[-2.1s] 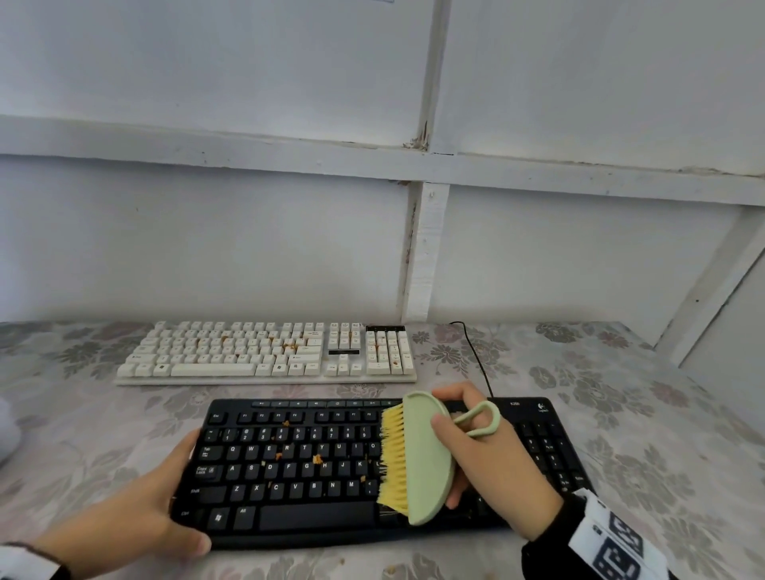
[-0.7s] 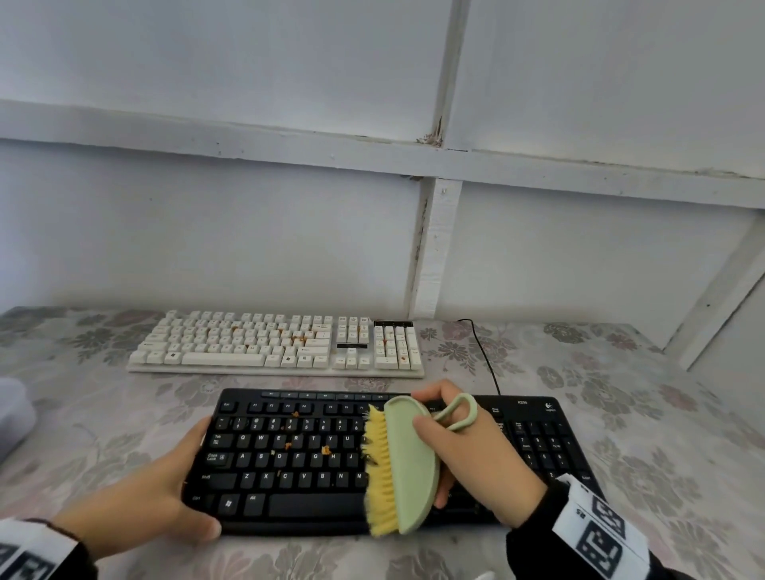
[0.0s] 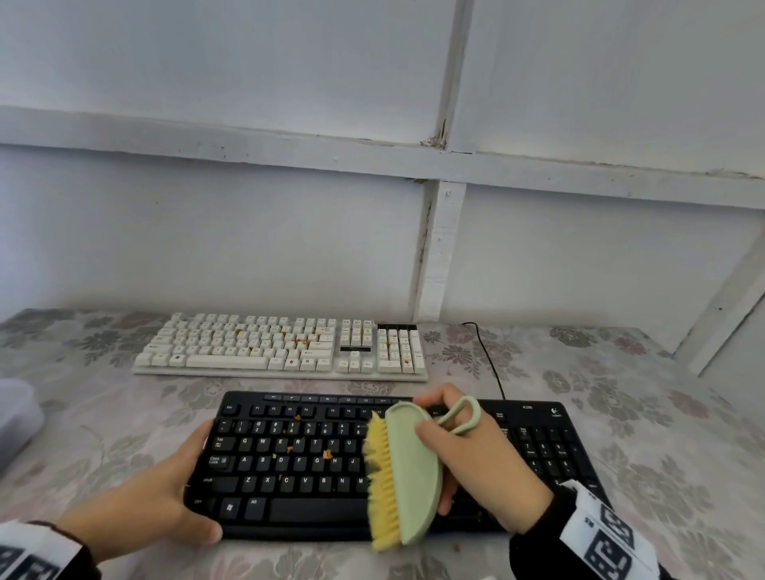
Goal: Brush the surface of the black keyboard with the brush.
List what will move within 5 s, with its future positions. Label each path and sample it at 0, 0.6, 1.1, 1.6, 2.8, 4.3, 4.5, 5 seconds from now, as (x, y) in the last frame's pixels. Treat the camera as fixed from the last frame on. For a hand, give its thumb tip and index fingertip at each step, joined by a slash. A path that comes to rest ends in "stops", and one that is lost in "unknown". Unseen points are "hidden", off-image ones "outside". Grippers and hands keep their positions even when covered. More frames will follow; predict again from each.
light green hand brush with yellow bristles: (406, 474) (423, 422) (398, 410) (379, 495) (359, 489) (333, 494) (327, 411) (320, 489)
right hand: (415, 424)/(408, 414) (434, 385)/(427, 369) (412, 372)/(407, 357) (382, 429)/(373, 419) (364, 436)/(356, 426) (335, 423)/(325, 413) (337, 374)/(338, 360) (326, 435)/(320, 412)

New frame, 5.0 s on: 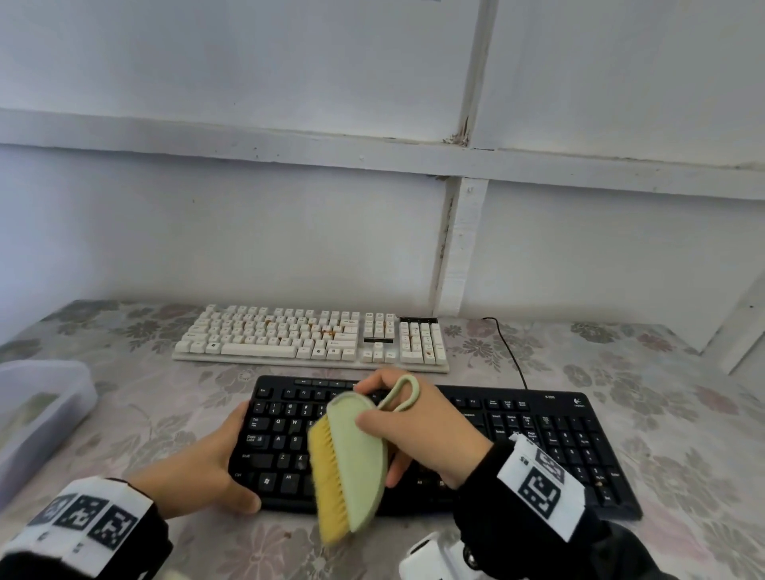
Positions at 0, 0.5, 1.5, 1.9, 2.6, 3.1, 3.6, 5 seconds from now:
light green hand brush with yellow bristles: (353, 463) (340, 476) (323, 415) (313, 461) (306, 399) (307, 449) (313, 378) (310, 368)
right hand: (357, 414)/(352, 393) (350, 436)/(342, 414) (332, 393)/(335, 368) (326, 419)/(322, 400) (316, 382)/(320, 355) (306, 416)/(296, 386) (323, 362)/(331, 367) (319, 343)/(318, 344)

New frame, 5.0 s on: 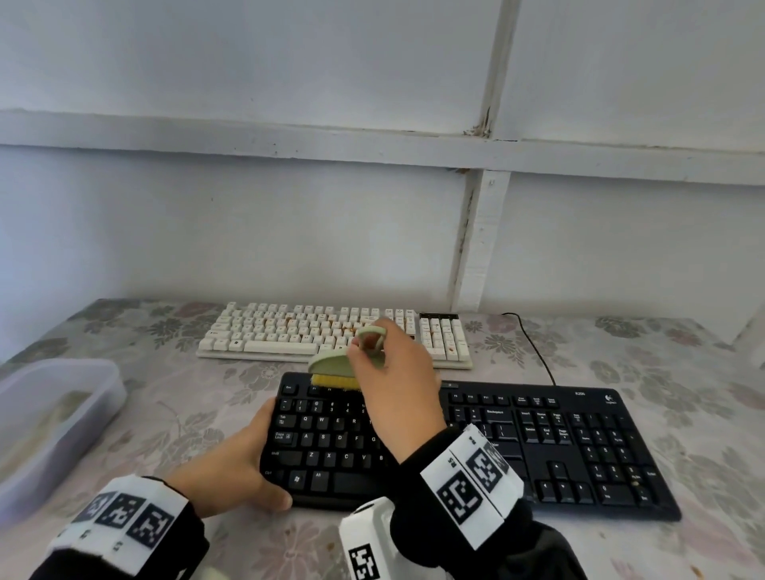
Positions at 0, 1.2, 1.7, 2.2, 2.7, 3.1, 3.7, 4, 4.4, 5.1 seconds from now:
light green hand brush with yellow bristles: (341, 366) (464, 363) (302, 379) (372, 375) (420, 364) (431, 377) (512, 373) (539, 382) (556, 377) (298, 396)
right hand: (349, 341)/(348, 342) (465, 340)/(467, 335) (306, 356)/(309, 347) (379, 347)/(381, 340) (425, 336)/(433, 340) (444, 354)/(453, 358) (529, 352)/(538, 353) (548, 357)/(560, 357) (570, 356)/(581, 358) (304, 368)/(312, 364)

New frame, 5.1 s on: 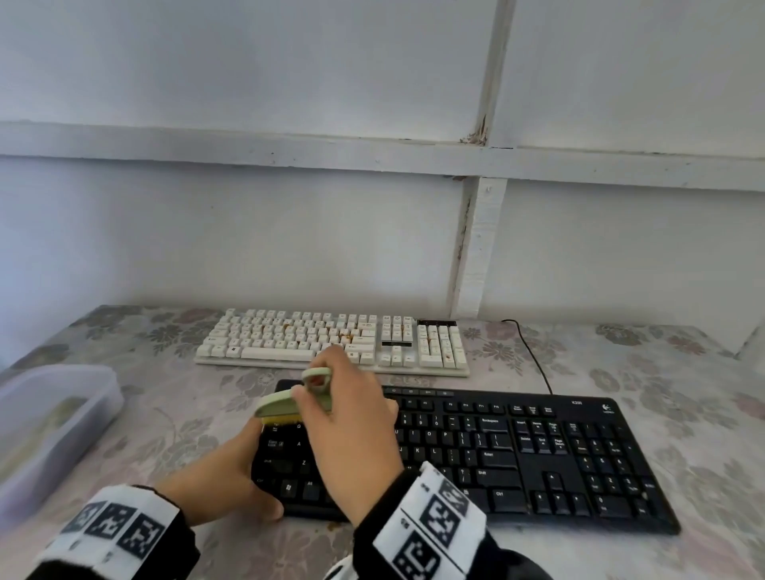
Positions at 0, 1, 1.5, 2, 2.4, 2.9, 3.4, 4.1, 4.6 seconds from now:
light green hand brush with yellow bristles: (287, 404) (385, 410) (410, 415) (471, 413) (496, 410) (504, 411) (566, 414) (632, 420) (334, 422)
right hand: (293, 376)/(301, 372) (391, 381)/(400, 382) (416, 393)/(427, 393) (481, 390)/(492, 394) (504, 389)/(513, 391) (520, 389)/(534, 388) (584, 385)/(600, 387) (653, 395)/(665, 390) (340, 400)/(354, 407)

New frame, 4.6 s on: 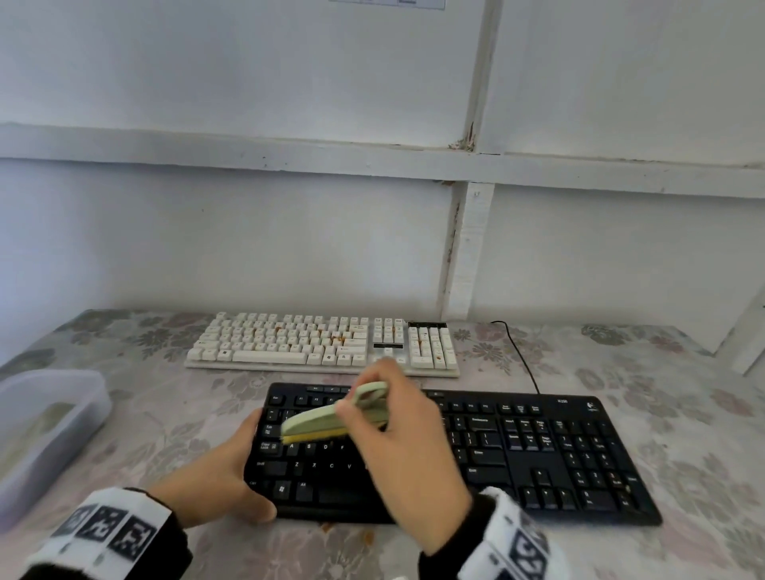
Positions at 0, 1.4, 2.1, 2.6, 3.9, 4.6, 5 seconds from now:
light green hand brush with yellow bristles: (326, 421) (400, 428) (485, 422) (511, 419) (562, 414) (307, 444) (331, 442)
right hand: (332, 399)/(346, 405) (413, 404)/(418, 402) (498, 400)/(508, 401) (533, 399)/(543, 399) (579, 396)/(593, 394) (311, 419)/(319, 416) (339, 414)/(348, 414)

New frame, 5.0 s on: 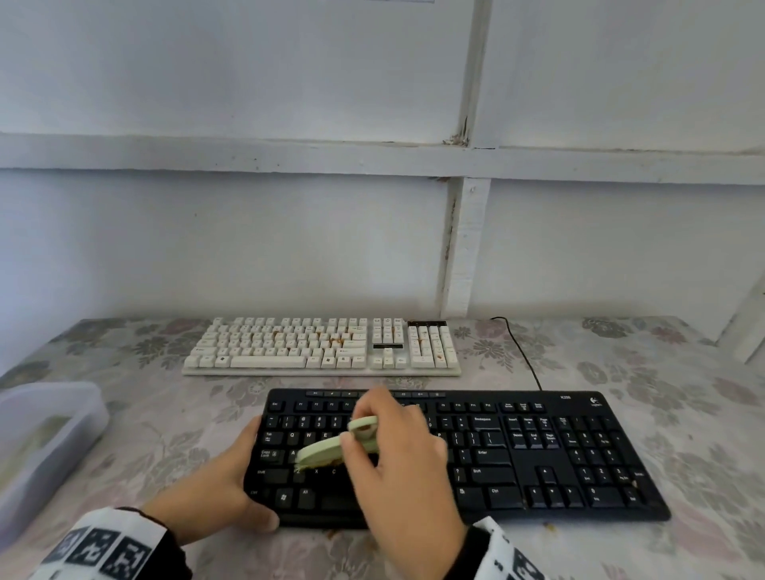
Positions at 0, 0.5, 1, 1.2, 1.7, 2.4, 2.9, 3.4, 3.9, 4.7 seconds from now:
light green hand brush with yellow bristles: (332, 450) (396, 437) (448, 447) (464, 439) (525, 441) (571, 435) (622, 447) (664, 435) (344, 459) (315, 476)
right hand: (340, 420)/(349, 419) (404, 413)/(414, 417) (459, 426)/(468, 424) (478, 424)/(487, 420) (536, 425)/(545, 424) (596, 419)/(613, 417) (645, 423)/(665, 417) (681, 414)/(702, 405) (341, 442)/(362, 423) (315, 482)/(329, 458)

